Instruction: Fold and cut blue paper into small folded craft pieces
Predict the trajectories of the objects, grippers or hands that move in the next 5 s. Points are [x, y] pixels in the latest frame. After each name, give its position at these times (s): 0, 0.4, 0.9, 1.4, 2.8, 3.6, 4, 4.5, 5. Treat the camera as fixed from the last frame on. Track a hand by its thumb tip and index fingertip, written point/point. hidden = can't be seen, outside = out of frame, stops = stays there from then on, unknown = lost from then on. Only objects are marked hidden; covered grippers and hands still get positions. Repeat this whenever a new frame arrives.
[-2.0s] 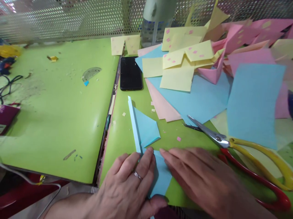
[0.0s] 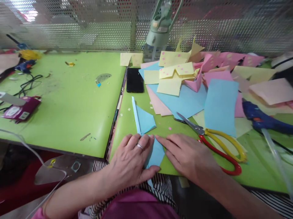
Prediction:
folded blue paper glasses: [147, 133] [148, 139] [170, 133] [160, 118] [157, 122] [142, 146] [144, 145] [142, 133] [142, 130]
left hand: [160, 168]/[153, 137] [150, 151]/[153, 136] [118, 128]/[123, 119] [121, 121]/[123, 115] [128, 129]/[131, 125] [123, 145]/[132, 137] [149, 162]/[145, 136] [150, 163]/[146, 142] [150, 164]/[146, 139]
right hand: [166, 144]/[155, 136] [164, 174]/[157, 154] [212, 140]/[206, 143] [197, 122]/[195, 121] [190, 124]/[188, 122] [166, 175]/[151, 170] [156, 150]/[150, 136] [151, 151]/[148, 137] [150, 142]/[144, 129]

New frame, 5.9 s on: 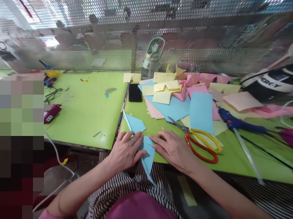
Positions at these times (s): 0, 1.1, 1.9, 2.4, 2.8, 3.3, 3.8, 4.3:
folded blue paper glasses: [145, 139] [141, 139] [139, 133] [140, 131] [141, 132] [143, 129] [141, 126] [140, 121]
left hand: [146, 150]/[144, 136] [139, 160]/[143, 155] [138, 152]/[138, 153] [136, 144]/[138, 141] [140, 152]/[141, 143] [142, 151]/[147, 145] [147, 145]/[149, 140] [144, 135]/[146, 134]
right hand: [153, 145]/[149, 136] [151, 160]/[147, 156] [152, 152]/[150, 151] [152, 149]/[149, 145] [151, 151]/[147, 148] [154, 151]/[151, 146] [152, 145]/[151, 140] [149, 141]/[149, 134]

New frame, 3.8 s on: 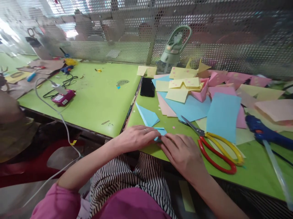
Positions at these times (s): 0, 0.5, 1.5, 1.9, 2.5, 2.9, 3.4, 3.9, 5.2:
folded blue paper glasses: [151, 122] [151, 117] [168, 112] [168, 114] [165, 112] [164, 114] [163, 117] [171, 122] [155, 128]
left hand: [156, 141]/[158, 136] [153, 131]/[155, 131] [144, 103]/[143, 93] [147, 108]/[146, 100] [143, 103]/[146, 98] [144, 108]/[144, 98] [142, 105]/[140, 90] [160, 118]/[182, 113] [151, 145]/[149, 146]
right hand: [161, 142]/[160, 136] [158, 138]/[159, 130] [189, 118]/[183, 115] [188, 116]/[179, 111] [184, 118]/[176, 114] [187, 115]/[174, 116] [182, 115]/[176, 121] [174, 130]/[169, 120] [165, 147]/[165, 148]

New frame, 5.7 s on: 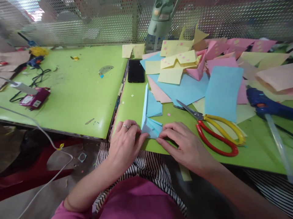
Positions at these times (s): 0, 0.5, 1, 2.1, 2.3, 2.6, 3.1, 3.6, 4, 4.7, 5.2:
folded blue paper glasses: [152, 116] [151, 116] [149, 117] [145, 117] [144, 116] [144, 117] [143, 118] [143, 118] [143, 119] [145, 121] [145, 120]
left hand: [145, 131]/[140, 133] [143, 126]/[139, 131] [143, 129]/[146, 120] [137, 132]/[138, 115] [137, 132]/[141, 118] [137, 133]/[141, 120] [135, 132]/[139, 123] [132, 130]/[140, 124] [136, 132]/[141, 125] [141, 138]/[140, 124] [141, 138]/[140, 124]
right hand: [158, 137]/[160, 139] [158, 135]/[160, 137] [159, 135]/[161, 137] [146, 135]/[142, 125] [146, 136]/[143, 125] [145, 137]/[143, 124] [145, 137]/[141, 125] [149, 141]/[142, 134] [149, 141]/[141, 136] [167, 141]/[158, 131] [155, 149]/[150, 137]

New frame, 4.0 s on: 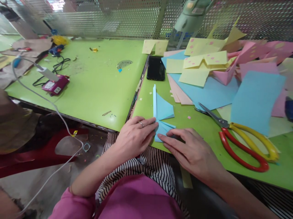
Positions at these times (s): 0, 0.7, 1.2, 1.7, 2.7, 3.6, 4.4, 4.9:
folded blue paper glasses: [163, 119] [164, 121] [164, 120] [168, 127] [179, 118] [167, 113] [164, 118] [163, 119]
left hand: [155, 131]/[160, 125] [158, 138]/[158, 124] [159, 138]/[158, 124] [156, 152]/[168, 135] [164, 103]/[171, 96] [147, 96]/[150, 92] [158, 140]/[165, 136] [161, 149]/[165, 140]
right hand: [167, 142]/[158, 136] [188, 146]/[180, 134] [172, 152]/[168, 139] [175, 154]/[173, 150] [214, 127]/[208, 119] [173, 111]/[174, 105] [190, 122]/[174, 121] [176, 152]/[167, 145]

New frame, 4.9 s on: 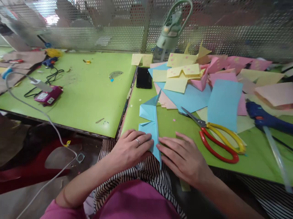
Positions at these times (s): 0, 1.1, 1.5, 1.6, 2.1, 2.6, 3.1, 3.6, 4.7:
left hand: [151, 150]/[153, 141] [148, 149]/[149, 147] [137, 142]/[144, 139] [137, 142]/[144, 139] [135, 141]/[143, 136] [136, 142]/[142, 137] [136, 144]/[142, 142] [136, 148]/[146, 138] [137, 150]/[145, 138]
right hand: [163, 152]/[155, 146] [161, 146]/[163, 149] [161, 143]/[163, 147] [160, 145]/[160, 146] [164, 144]/[156, 142] [161, 141]/[161, 142] [159, 134]/[162, 139] [157, 133]/[162, 137] [157, 130]/[162, 135]

